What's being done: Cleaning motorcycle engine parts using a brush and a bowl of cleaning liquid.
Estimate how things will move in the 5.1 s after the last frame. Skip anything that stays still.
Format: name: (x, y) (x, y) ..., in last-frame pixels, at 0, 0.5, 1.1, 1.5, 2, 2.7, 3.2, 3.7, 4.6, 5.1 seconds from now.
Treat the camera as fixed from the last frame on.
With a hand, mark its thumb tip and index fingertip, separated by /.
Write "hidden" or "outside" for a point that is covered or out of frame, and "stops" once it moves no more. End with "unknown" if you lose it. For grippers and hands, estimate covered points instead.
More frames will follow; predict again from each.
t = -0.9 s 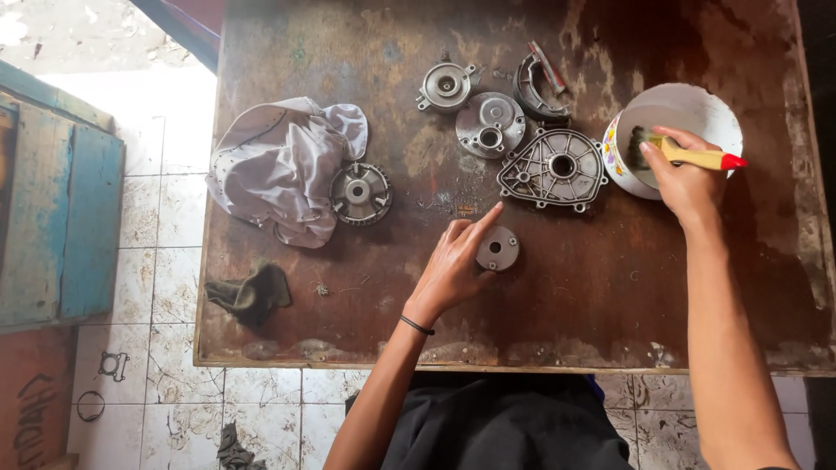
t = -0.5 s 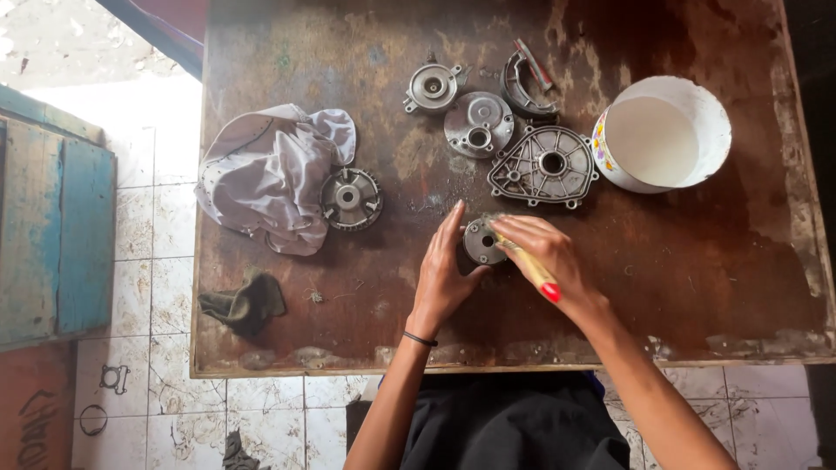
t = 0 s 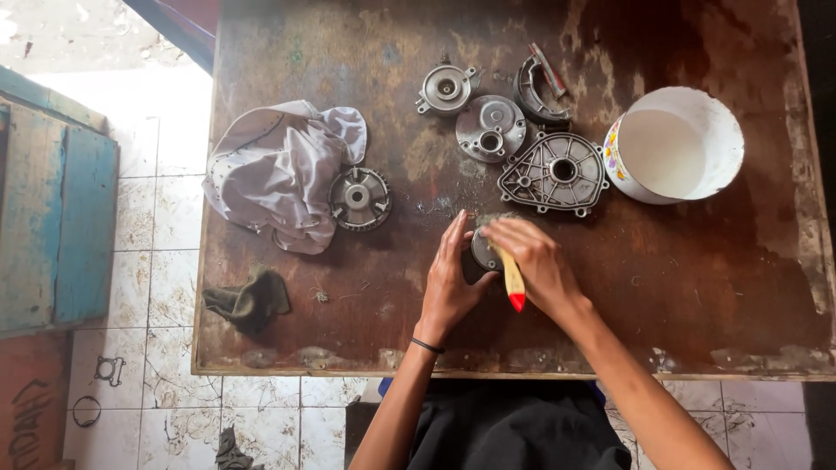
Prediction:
yellow brush with red tip: (511, 273) (480, 283) (525, 237) (522, 248) (504, 250) (518, 248) (518, 236) (498, 256) (480, 253) (486, 269)
right hand: (505, 248)/(487, 229) (486, 269)/(475, 253) (502, 237)/(501, 223) (500, 253)/(498, 235) (492, 242)/(489, 225) (499, 257)/(497, 241) (501, 241)/(496, 227) (493, 247)/(488, 232) (480, 245)/(477, 225) (481, 254)/(478, 234)

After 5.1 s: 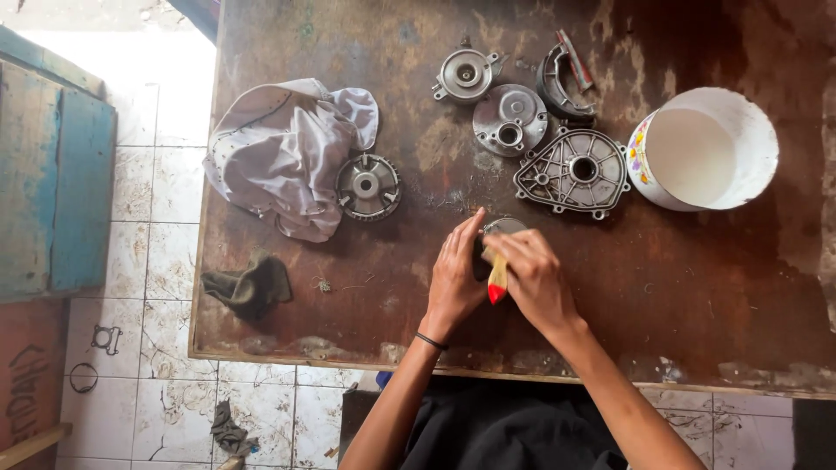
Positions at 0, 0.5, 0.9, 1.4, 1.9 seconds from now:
yellow brush with red tip: (498, 272) (504, 283) (507, 282) (531, 268) (548, 254)
right hand: (494, 255)/(492, 234) (502, 272)/(490, 251) (505, 267)/(490, 249) (515, 273)/(506, 252) (522, 261)/(518, 242)

